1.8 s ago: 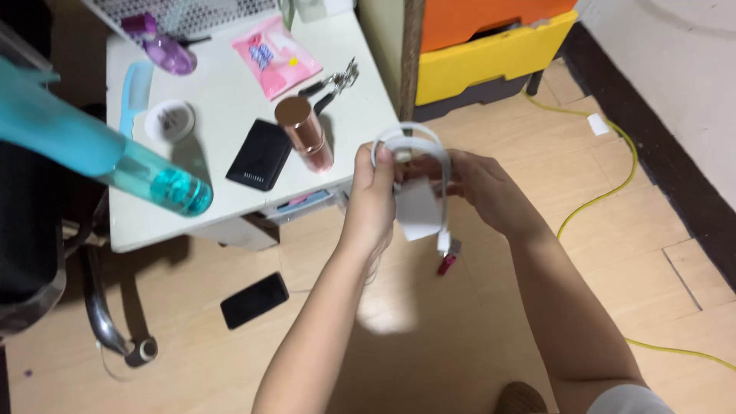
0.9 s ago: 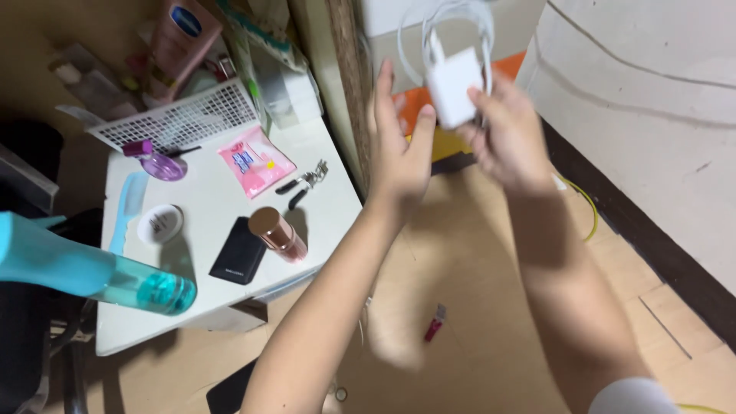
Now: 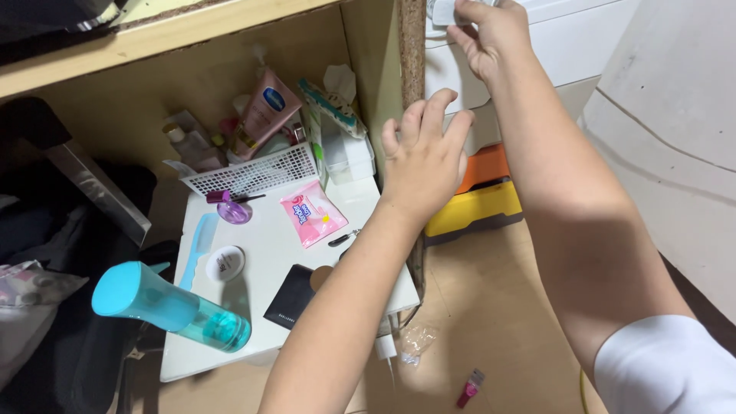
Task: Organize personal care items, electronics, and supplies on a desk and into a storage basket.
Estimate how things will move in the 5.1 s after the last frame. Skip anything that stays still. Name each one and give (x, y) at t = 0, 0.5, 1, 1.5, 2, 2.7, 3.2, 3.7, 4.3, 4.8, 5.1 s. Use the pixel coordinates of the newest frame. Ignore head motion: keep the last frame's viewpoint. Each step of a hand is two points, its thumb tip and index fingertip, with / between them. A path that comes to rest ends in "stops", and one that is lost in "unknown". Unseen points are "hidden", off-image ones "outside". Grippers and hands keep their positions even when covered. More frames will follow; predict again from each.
white charger with cable: (385, 346) (385, 346) (376, 345) (371, 345) (371, 338) (393, 342) outside (360, 371) (326, 356) (330, 413) (292, 392)
left hand: (452, 152)/(467, 121) (452, 155)/(460, 126) (416, 251)/(421, 237) (375, 347)/(354, 342) (373, 341)/(357, 343) (365, 344)/(374, 326) outside (365, 350)/(360, 350) (363, 355)/(343, 333) (249, 357)/(320, 405) outside/(318, 368)
right hand: (461, 1)/outside (444, 58)/(508, 23) (430, 241)/(450, 207) (400, 341)/(400, 339) (402, 362)/(399, 356) (411, 338)/(409, 347) outside (370, 378)/(376, 398) (379, 346)/(361, 352) (356, 379)/(348, 370) (341, 389)/(338, 392)

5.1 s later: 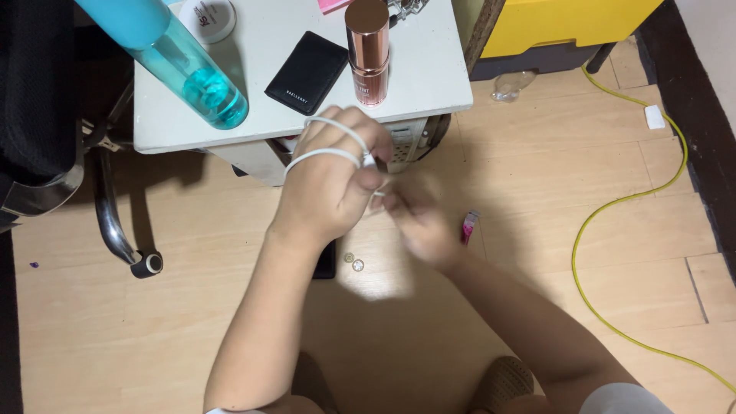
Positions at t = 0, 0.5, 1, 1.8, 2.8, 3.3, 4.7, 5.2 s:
white charger with cable: (359, 159) (378, 272) (353, 145) (365, 155) (396, 170) (430, 199) (407, 178) (410, 181)
left hand: (372, 170)/(379, 154) (375, 220)/(388, 300) (411, 148)/(387, 141) (415, 165)/(399, 125) (453, 191)/(434, 161) (395, 142)/(412, 191) (400, 130)/(414, 137) (410, 114)/(428, 141)
right hand: (383, 201)/(377, 205) (405, 202)/(405, 197) (409, 185)/(398, 180) (390, 204)/(386, 209) (412, 198)/(401, 191) (425, 166)/(400, 154) (466, 142)/(454, 141) (458, 139)/(438, 139)

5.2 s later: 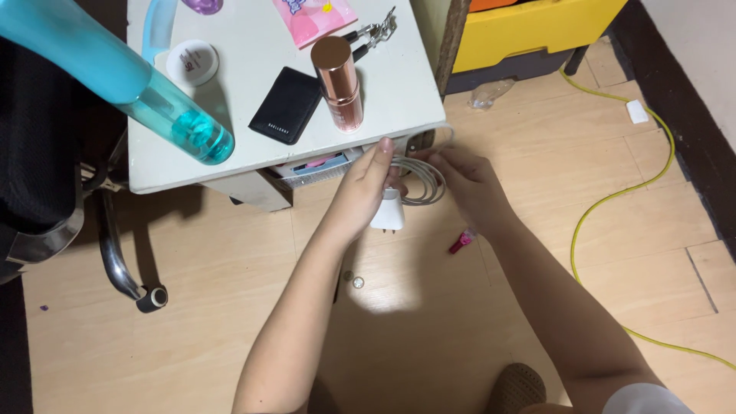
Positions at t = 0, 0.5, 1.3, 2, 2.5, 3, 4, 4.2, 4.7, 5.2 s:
white charger with cable: (393, 202) (426, 169) (515, 66) outside outside outside hidden hidden hidden hidden
rose gold bottle: (338, 83) (338, 83) (338, 83) (338, 83) (338, 83) (338, 83) (338, 83) (338, 83) (328, 85) outside
left hand: (385, 140)/(407, 162) (418, 122)/(423, 146) outside/(495, 18) outside outside outside (326, 132)/(309, 106) (337, 138)/(293, 93) (356, 115)/(321, 84) (354, 7)/outside
right hand: (436, 157)/(418, 158) (477, 148)/(438, 156) (514, 119)/(540, 58) outside outside outside (379, 158)/(380, 140) (376, 168)/(373, 154) (385, 143)/(382, 128) (378, 55)/(376, 40)

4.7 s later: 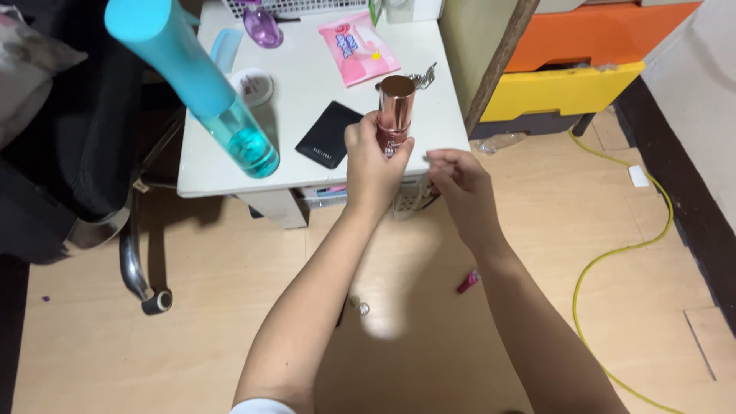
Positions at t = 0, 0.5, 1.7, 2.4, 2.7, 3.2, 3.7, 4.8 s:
rose gold bottle: (394, 114) (396, 20) (447, 1) stops
leaf-patterned tissue pack: outside outside outside outside (433, 23) (433, 62) (424, 61) (397, 79)
pink wipes packet: (359, 49) (359, 49) (359, 49) (359, 49) (359, 49) (359, 49) (352, 53) (385, 136)
left hand: (410, 143)/(382, 112) (416, 51)/(386, 25) outside outside (408, 74)/(405, 61) (361, 68)/(335, 59) (349, 80)/(345, 74) (367, 83)/(362, 77)
right hand: (434, 170)/(431, 156) (427, 93)/(426, 80) (424, 103)/(446, 76) (432, 93)/(446, 77) (465, 85)/(455, 68) (457, 95)/(467, 73) (449, 95)/(456, 72) (420, 106)/(419, 88)

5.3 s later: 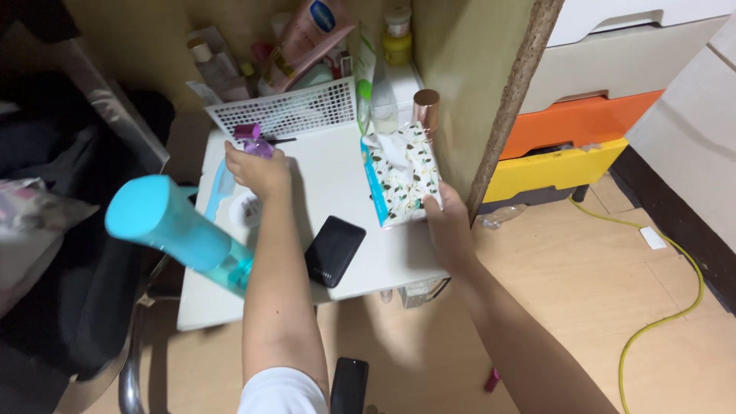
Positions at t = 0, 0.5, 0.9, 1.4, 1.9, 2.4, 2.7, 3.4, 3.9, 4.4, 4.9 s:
rose gold bottle: (425, 112) (425, 112) (425, 112) (425, 112) (425, 112) (425, 112) (425, 112) (432, 116) (407, 35) (409, 42) (408, 35)
leaf-patterned tissue pack: (403, 175) (403, 176) (408, 170) (410, 171) (418, 174) (417, 172) (418, 176) (423, 183) (418, 179) stops
purple perfume bottle: (254, 141) (278, 131) (390, 59) (385, 45) (379, 31) (374, 16) stops
left hand: (273, 152)/(224, 145) (290, 130)/(266, 121) (397, 55)/(371, 22) (404, 30)/(405, 6) (388, 22)/(385, 12) (384, 64)/(386, 46) (391, 82)/(390, 63) (435, 139)/(436, 118) (418, 47)/(398, 14) (410, 45)/(389, 15) (413, 55)/(390, 13)
right hand: (426, 196)/(420, 179) (429, 197)/(426, 181) (431, 196)/(425, 183) (432, 192)/(430, 179) (435, 194)/(430, 181) (437, 194)/(431, 180) (439, 198)/(435, 183) (442, 209)/(438, 196) (438, 206)/(437, 191) stops

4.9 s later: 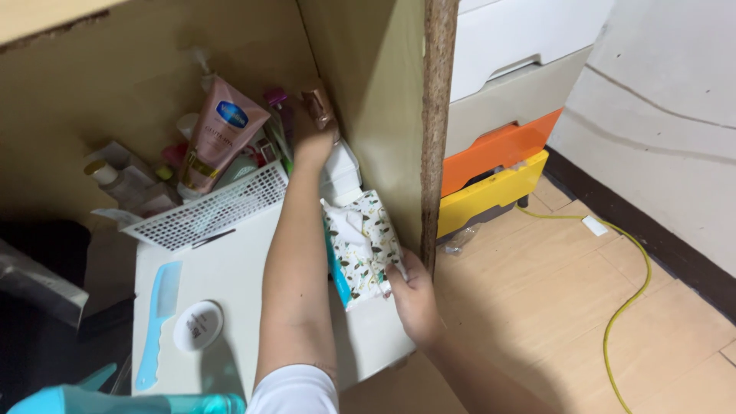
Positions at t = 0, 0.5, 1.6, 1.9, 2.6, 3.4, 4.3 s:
rose gold bottle: (320, 108) (321, 128) (273, 162) (277, 174) stops
leaf-patterned tissue pack: (363, 247) (360, 240) (356, 228) (362, 226) (336, 161) (327, 139) (323, 142)
eyelash curler with black handles: (326, 306) (326, 306) (326, 306) (326, 306) (326, 306) (326, 306) (273, 269)
left hand: (330, 123)/(298, 89) (339, 116)/(311, 117) (289, 185)/(257, 179) (327, 212)/(338, 221) (326, 181)/(321, 168) (332, 176)/(329, 168) (292, 235)/(278, 226)
right hand: (389, 267)/(384, 250) (389, 260)/(383, 245) (383, 247)/(377, 228) (386, 248)/(381, 229) (396, 241)/(382, 222) (398, 243)/(387, 226) (400, 238)/(394, 227)

